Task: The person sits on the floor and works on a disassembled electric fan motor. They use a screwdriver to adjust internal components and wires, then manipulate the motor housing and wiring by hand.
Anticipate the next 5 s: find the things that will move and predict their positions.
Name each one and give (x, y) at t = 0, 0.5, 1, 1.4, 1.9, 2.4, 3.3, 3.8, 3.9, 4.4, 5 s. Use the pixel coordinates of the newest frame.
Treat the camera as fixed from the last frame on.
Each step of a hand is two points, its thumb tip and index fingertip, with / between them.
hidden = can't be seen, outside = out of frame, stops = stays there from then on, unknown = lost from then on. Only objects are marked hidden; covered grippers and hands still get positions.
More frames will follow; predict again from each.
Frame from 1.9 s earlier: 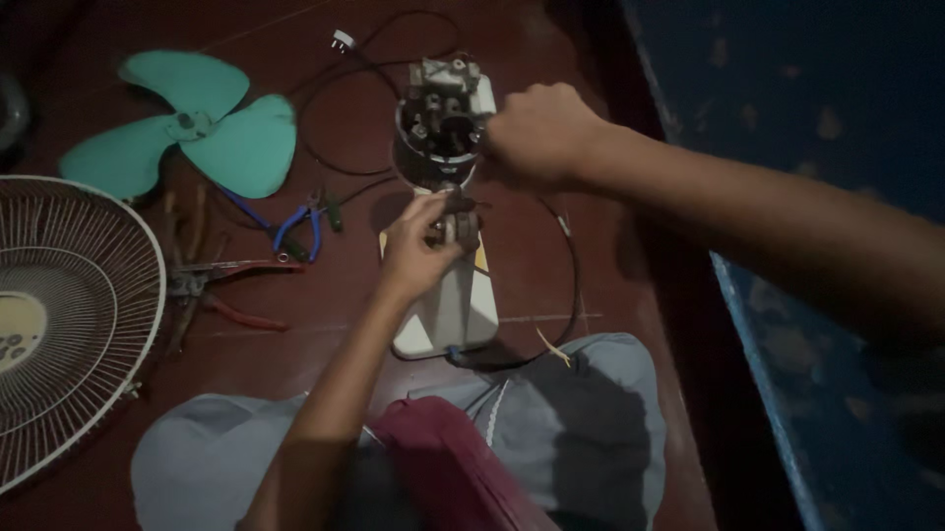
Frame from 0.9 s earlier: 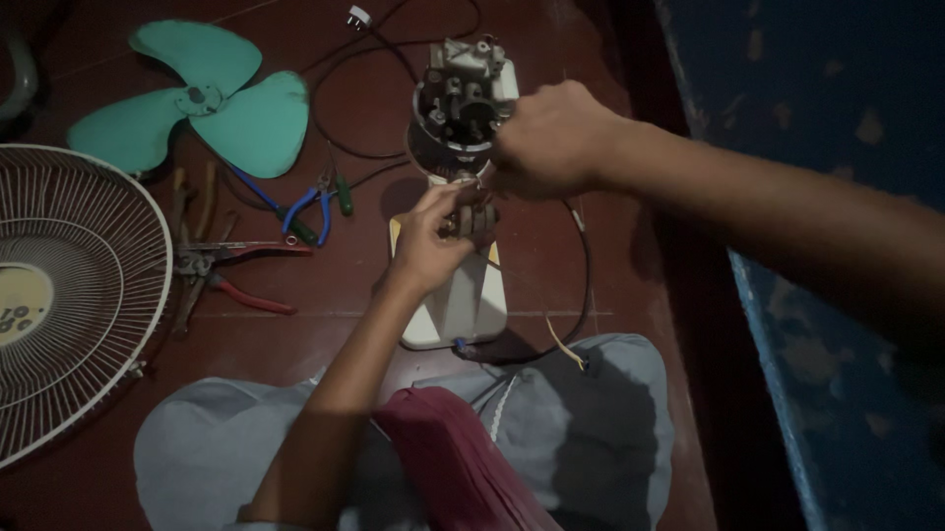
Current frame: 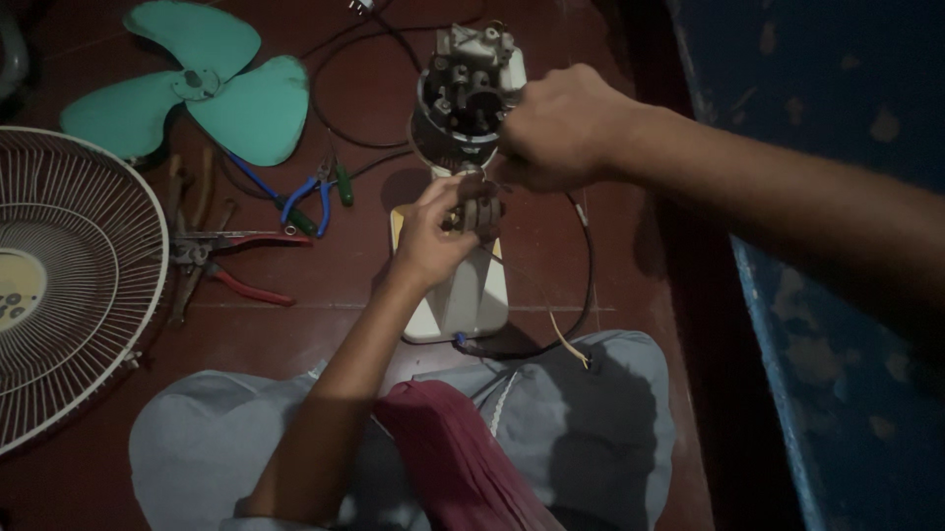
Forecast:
green-handled screwdriver: (493, 156) (491, 172) (498, 162) (494, 165) (507, 156) (498, 160) (496, 160) (493, 162) (494, 160) (535, 156) (538, 168)
left hand: (474, 232)/(487, 184) (477, 216)/(485, 175) (482, 232)/(483, 183) (489, 234)/(491, 188) (489, 237)/(487, 187) (492, 216)/(489, 176) (493, 215)/(488, 171) (498, 220)/(488, 177) (492, 220)/(489, 173) (487, 220)/(496, 173) (489, 228)/(493, 181)
right hand: (506, 173)/(535, 160) (517, 183)/(532, 162) (493, 194)/(537, 174) (522, 175)/(547, 149) (548, 180)/(587, 157) (520, 175)/(540, 157) (533, 186)/(560, 154) (519, 164)/(556, 157) (519, 170)/(551, 160) (514, 181)/(555, 169) (525, 193)/(566, 174)

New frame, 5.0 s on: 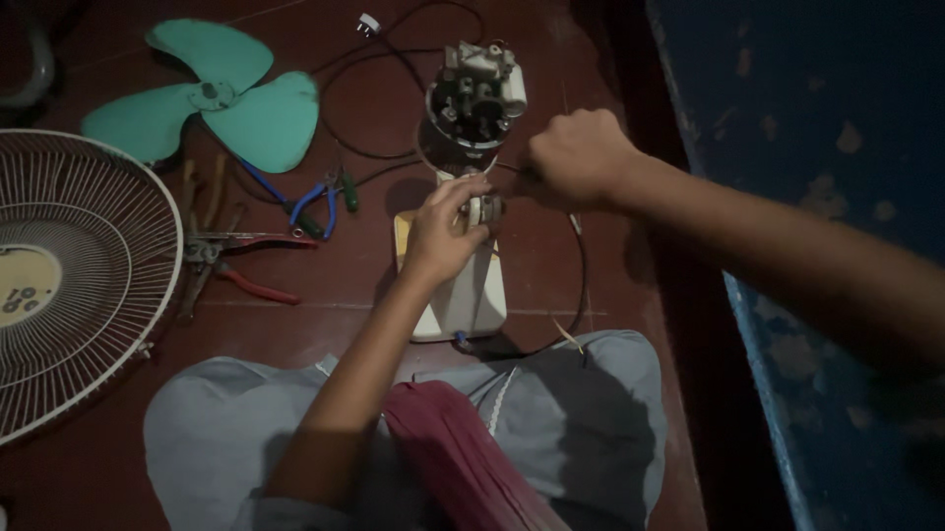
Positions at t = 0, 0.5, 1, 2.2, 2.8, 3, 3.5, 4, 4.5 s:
green-handled screwdriver: (529, 174) (528, 172) (529, 171) (500, 160) (491, 161) (493, 165) (503, 160) (527, 176) (534, 185)
left hand: (483, 229)/(488, 187) (483, 234)/(487, 190) (480, 233)/(487, 183) (476, 232)/(483, 184) (500, 223)/(485, 180) (503, 221)/(485, 188) (494, 214)/(492, 181) (487, 233)/(489, 189) (493, 235)/(496, 193)
right hand: (517, 196)/(554, 180) (513, 197)/(544, 181) (514, 199)/(545, 175) (523, 195)/(493, 180) (522, 170)/(546, 165) (520, 177)/(549, 172) (513, 185)/(530, 159) (526, 196)/(532, 183) (526, 198)/(527, 186)

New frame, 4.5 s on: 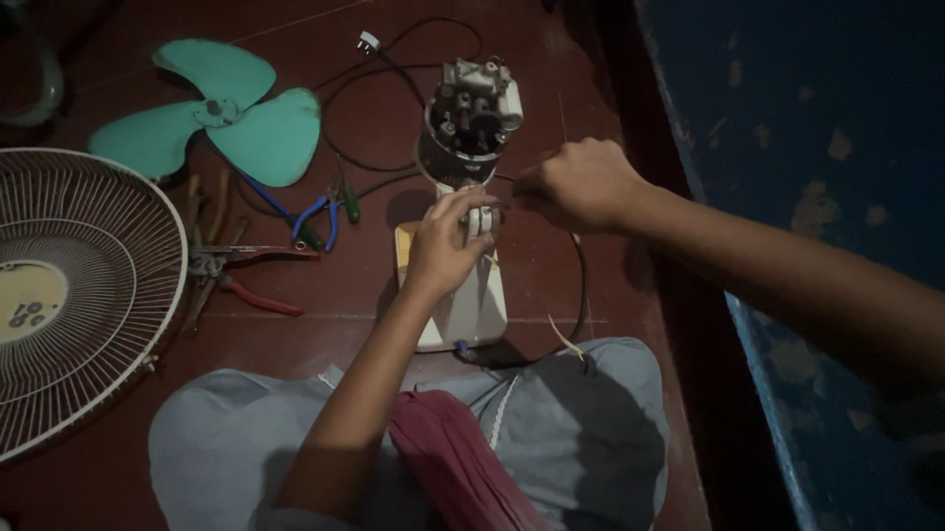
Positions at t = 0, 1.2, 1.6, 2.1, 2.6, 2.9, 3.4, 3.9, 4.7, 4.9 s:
white fan stand with exposed motor: (461, 186) (460, 179) (460, 181) (457, 183) (462, 183) (457, 189) (432, 199) (445, 199) stops
green-handled screwdriver: (529, 195) (494, 176) (521, 184) (565, 228) (534, 254) (527, 293) (537, 292) (538, 297) (540, 278) (533, 263)
left hand: (489, 243)/(492, 202) (496, 241)/(483, 192) (480, 245)/(485, 196) (492, 221)/(483, 211) (495, 209)/(459, 183) (460, 214)/(444, 186) (362, 210)/(383, 178) (302, 209)/(287, 179) (404, 85)/(402, 98) (443, 91)/(444, 91)
right hand: (520, 207)/(521, 195) (511, 186)/(533, 186) (514, 209)/(532, 201) (550, 230)/(560, 244) (528, 252)/(525, 254) (525, 275)/(514, 288) (534, 272)/(526, 275) (534, 275)/(527, 278) (535, 264)/(531, 270) (526, 254)/(523, 258)

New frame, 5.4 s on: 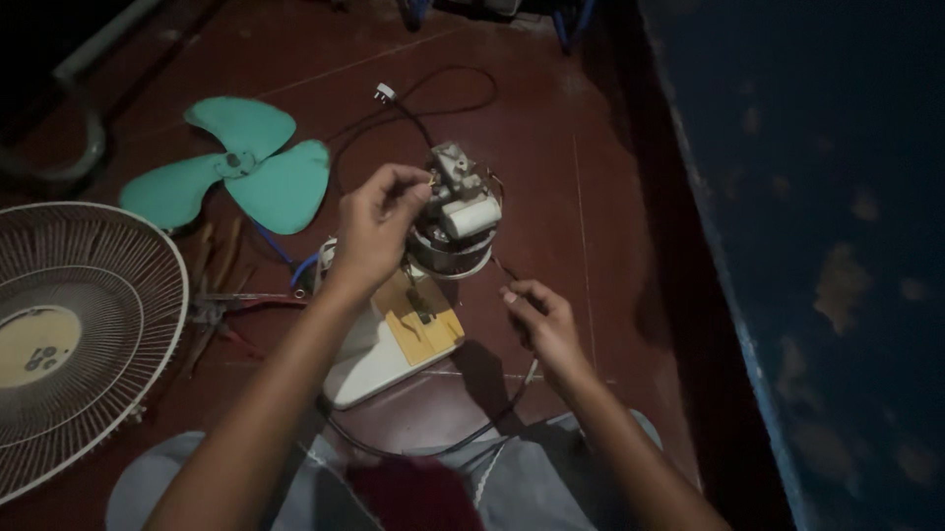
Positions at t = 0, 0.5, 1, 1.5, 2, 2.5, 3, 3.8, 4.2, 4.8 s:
white fan stand with exposed motor: (425, 273) (425, 273) (425, 273) (449, 251) (367, 269) (360, 267) (363, 266) (388, 283) (377, 277) (373, 274)
green-handled screwdriver: (526, 295) (550, 256) (539, 214) (540, 211) (532, 210) (533, 207) (550, 212) hidden hidden hidden
left hand: (425, 188)/(428, 180) (429, 198)/(441, 193) (449, 206)/(455, 200) (465, 209)/(465, 202) (473, 210)/(471, 202) (469, 208)/(466, 201) (477, 221)/(473, 209) (465, 204)/(464, 198) (469, 209)/(468, 201) (465, 200)/(469, 193)
right hand: (508, 296)/(503, 295) (530, 260)/(534, 248) (508, 214)/(521, 200) (507, 211)/(513, 199) (510, 213)/(517, 203) (510, 213)/(511, 194) (529, 225)/(530, 210) (510, 219)/(483, 216) (505, 216)/(483, 210) (504, 228)/(488, 218)

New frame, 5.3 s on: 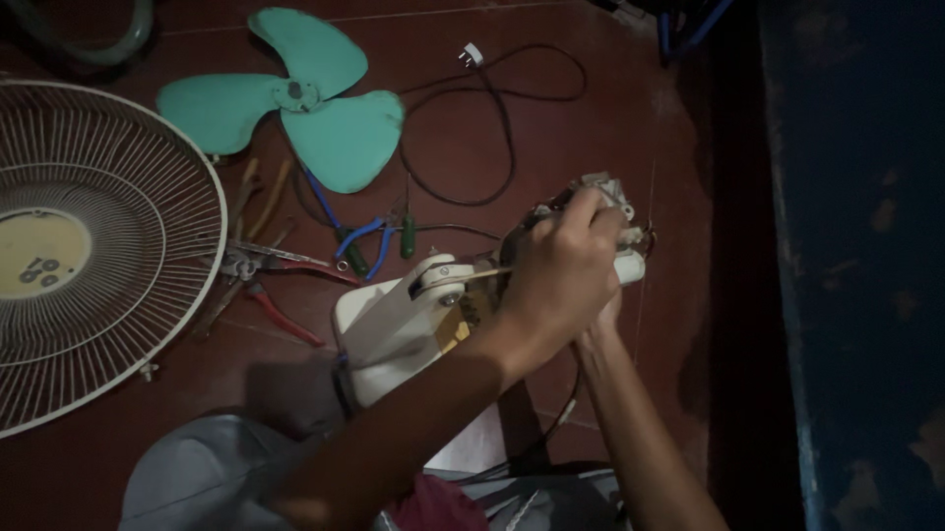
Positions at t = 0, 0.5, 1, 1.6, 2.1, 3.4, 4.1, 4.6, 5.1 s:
green-handled screwdriver: hidden hidden hidden (631, 306) (700, 281) (691, 263) (686, 267) stops
left hand: (595, 235)/(612, 219) (609, 245)/(613, 228) (600, 243)/(601, 232) (608, 237)/(603, 224) (631, 246)/(628, 234) (620, 239)/(615, 233) (617, 240)/(614, 230) (619, 244)/(612, 239) (617, 234)/(613, 229)
right hand: (560, 255)/(564, 238) (599, 248)/(572, 233) (595, 255)/(570, 243) (640, 268)/(641, 269) (642, 258)/(652, 236) (656, 244)/(657, 235) (646, 251)/(651, 233) (646, 248)/(649, 234) (643, 243)/(648, 237)

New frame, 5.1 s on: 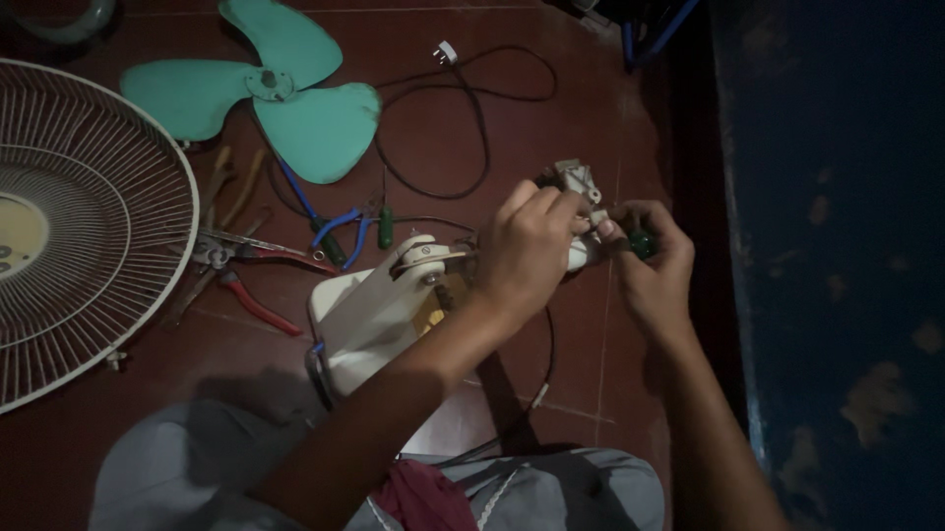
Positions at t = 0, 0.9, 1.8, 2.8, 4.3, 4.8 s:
white fan stand with exposed motor: (458, 271) (452, 270) (454, 273) (456, 304) (473, 296) (476, 299)
green-handled screwdriver: (639, 240) (641, 239) (640, 239) (634, 236) (620, 238) (624, 236)
left hand: (580, 215)/(576, 211) (576, 220)/(572, 211) (557, 215)/(565, 219) (570, 216)/(563, 209) (576, 224)/(566, 214) (579, 212)/(571, 209)
right hand: (604, 225)/(609, 220) (603, 220)/(602, 212) (599, 221)/(599, 220) (602, 220)/(604, 203) (591, 210)/(598, 208) (600, 206)/(605, 190)

